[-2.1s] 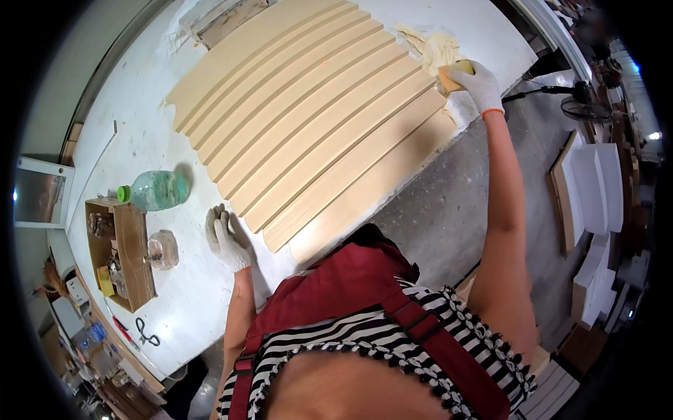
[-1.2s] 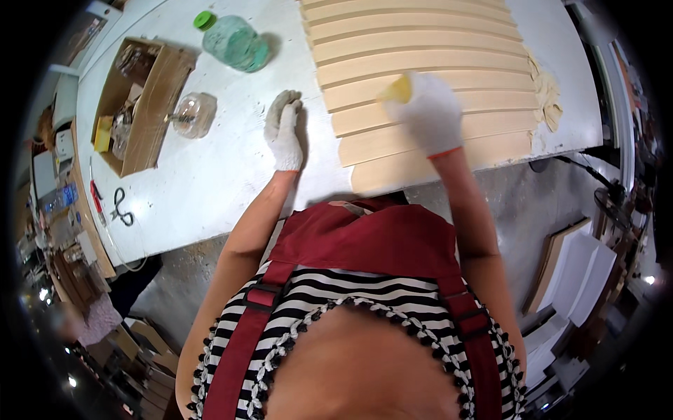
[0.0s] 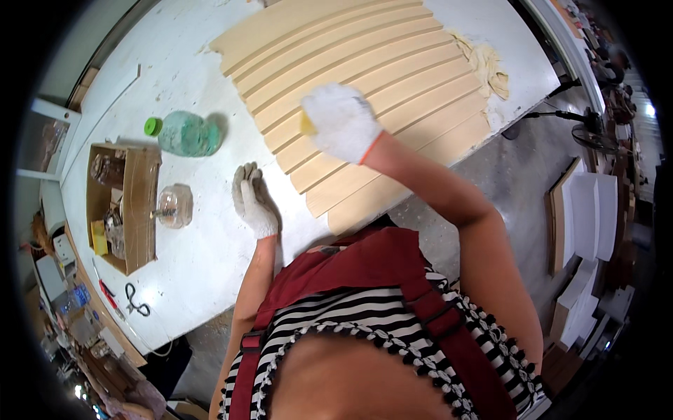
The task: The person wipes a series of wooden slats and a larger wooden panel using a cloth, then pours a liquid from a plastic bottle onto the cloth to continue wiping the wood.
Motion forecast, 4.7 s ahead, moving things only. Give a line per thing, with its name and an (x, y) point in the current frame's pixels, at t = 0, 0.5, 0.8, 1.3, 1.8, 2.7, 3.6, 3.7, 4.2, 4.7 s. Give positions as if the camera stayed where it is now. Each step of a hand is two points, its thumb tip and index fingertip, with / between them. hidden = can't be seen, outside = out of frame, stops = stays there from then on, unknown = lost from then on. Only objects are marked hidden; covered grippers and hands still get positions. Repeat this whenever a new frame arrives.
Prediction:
yellow sanding sponge: (308, 123) (483, 50) (468, 44) (428, 46) (259, 133) (249, 109) (452, 15) (447, 13) (419, 15) (267, 70)
right hand: (316, 128)/(315, 113) (481, 54)/(491, 46) (466, 43)/(473, 39) (422, 45)/(434, 39) (263, 141)/(267, 124) (260, 112)/(256, 99) (447, 13)/(455, 10) (440, 11)/(450, 7) (415, 18)/(420, 2) (270, 81)/(265, 59)

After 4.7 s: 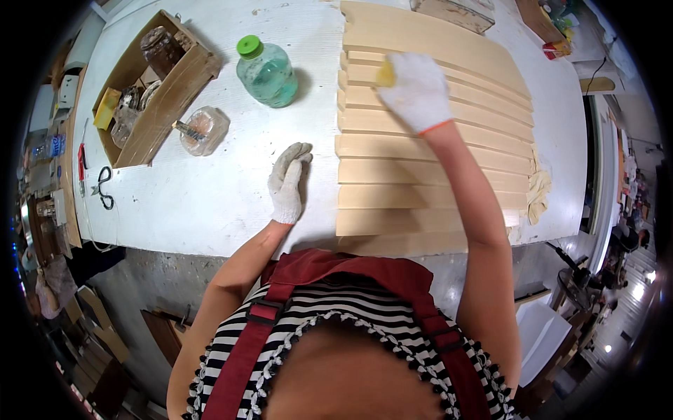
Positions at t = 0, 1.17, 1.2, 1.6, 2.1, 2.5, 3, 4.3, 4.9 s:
yellow sanding sponge: (385, 73) (403, 58) (419, 60) (528, 105) (533, 97) (507, 80) (324, 36) (543, 100) (385, 58)
right hand: (380, 85)/(391, 62) (401, 68)/(414, 56) (413, 69)/(428, 57) (525, 106)/(535, 99) (530, 96)/(540, 96) (501, 79)/(511, 68) (328, 47)/(337, 30) (539, 95)/(546, 91) (377, 62)/(390, 44)

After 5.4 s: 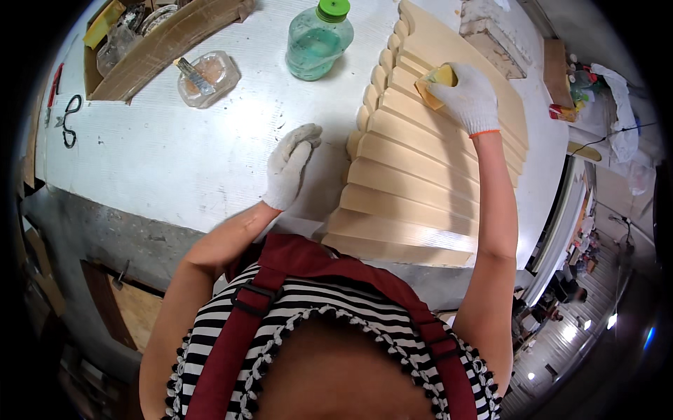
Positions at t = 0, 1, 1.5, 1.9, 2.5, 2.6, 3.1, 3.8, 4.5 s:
yellow sanding sponge: (436, 84) (443, 85) (439, 90) (399, 73) (401, 75) (404, 85) (423, 79) (436, 185) (244, 154)
left hand: (304, 144)/(311, 128) (304, 145)/(309, 127) (305, 145)/(310, 127) (307, 144)/(313, 126) (308, 143)/(314, 126) (308, 143)/(314, 126) (306, 141)/(312, 126) (313, 157)/(310, 129) (247, 172)/(220, 141)
right hand: (432, 85)/(444, 76) (438, 86)/(452, 76) (434, 92)/(447, 77) (395, 79)/(410, 62) (397, 81)/(409, 59) (401, 95)/(412, 73) (418, 82)/(430, 65) (440, 199)/(443, 163) (492, 228)/(499, 218)

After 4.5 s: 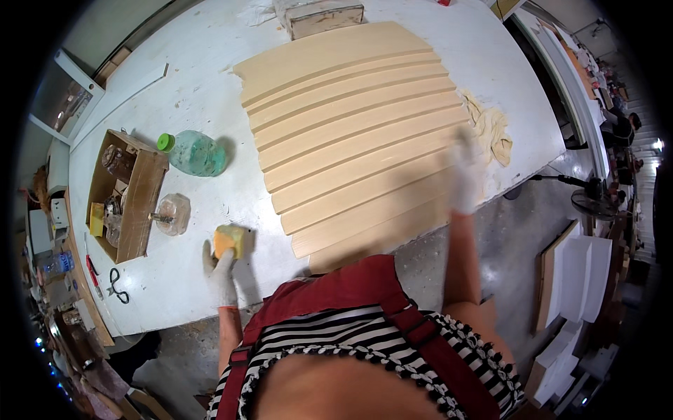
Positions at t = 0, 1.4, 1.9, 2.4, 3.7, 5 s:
yellow sanding sponge: (230, 241) (206, 238) stops
pale yellow cloth: (491, 130) (377, 68) (285, 100) (419, 66) (263, 132) (435, 97)
left hand: (228, 251)/(209, 243) (255, 84)/(259, 80) (257, 101)/(257, 95) (257, 86)/(256, 76) (257, 84)/(257, 72) (261, 79)/(260, 71)
right hand: (452, 145)/(456, 131) (388, 65)/(386, 50) (288, 94)/(276, 85) (430, 41)/(433, 43) (263, 130)/(253, 123) (448, 91)/(451, 81)

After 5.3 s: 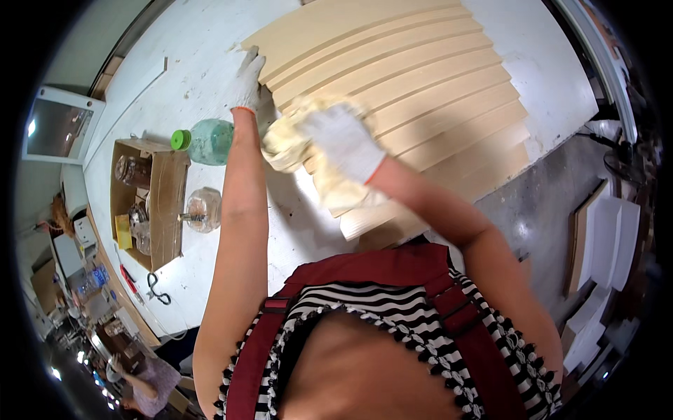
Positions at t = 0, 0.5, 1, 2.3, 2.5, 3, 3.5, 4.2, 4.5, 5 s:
pale yellow cloth: (313, 149) (385, 117) (505, 101) (457, 130) (330, 197) (489, 117) (324, 247) (525, 124) (493, 125) (493, 121)
left hand: (261, 56)/(257, 46) (272, 50)/(267, 40) (268, 49)/(264, 40) (285, 121)/(296, 111) (295, 169)/(304, 157) (307, 174)/(314, 160) (298, 176)/(307, 163) (301, 183)/(295, 163) (308, 180)/(301, 161) (292, 169)/(301, 168)
right hand: (321, 136)/(305, 129) (387, 113)/(380, 100) (524, 83)/(521, 73) (460, 129)/(460, 120) (332, 200)/(321, 191) (494, 114)/(497, 103) (342, 235)/(331, 221) (539, 111)/(540, 102) (489, 125)/(491, 117) (505, 118)/(500, 108)

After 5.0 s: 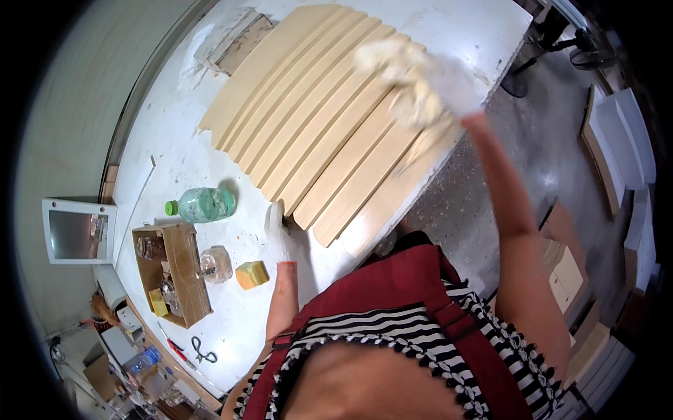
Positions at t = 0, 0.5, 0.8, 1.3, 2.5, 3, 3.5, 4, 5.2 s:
pale yellow cloth: (408, 82) (313, 174) (286, 205) (397, 88) (464, 72) (317, 256) (332, 193) (478, 71) (356, 243)
left hand: (267, 206)/(275, 203) (282, 195)/(290, 193) (273, 209)/(283, 210) (278, 196)/(284, 196) (299, 220)/(303, 214) (304, 215)/(312, 207) (297, 215)/(299, 208) (291, 217)/(296, 218) (294, 206)/(303, 199)
right hand: (413, 73)/(409, 68) (320, 186)/(319, 180) (301, 214)/(289, 201) (406, 80)/(393, 71) (458, 81)/(459, 70) (327, 273)/(316, 265) (344, 200)/(337, 200) (483, 58)/(485, 52) (370, 253)/(360, 244)

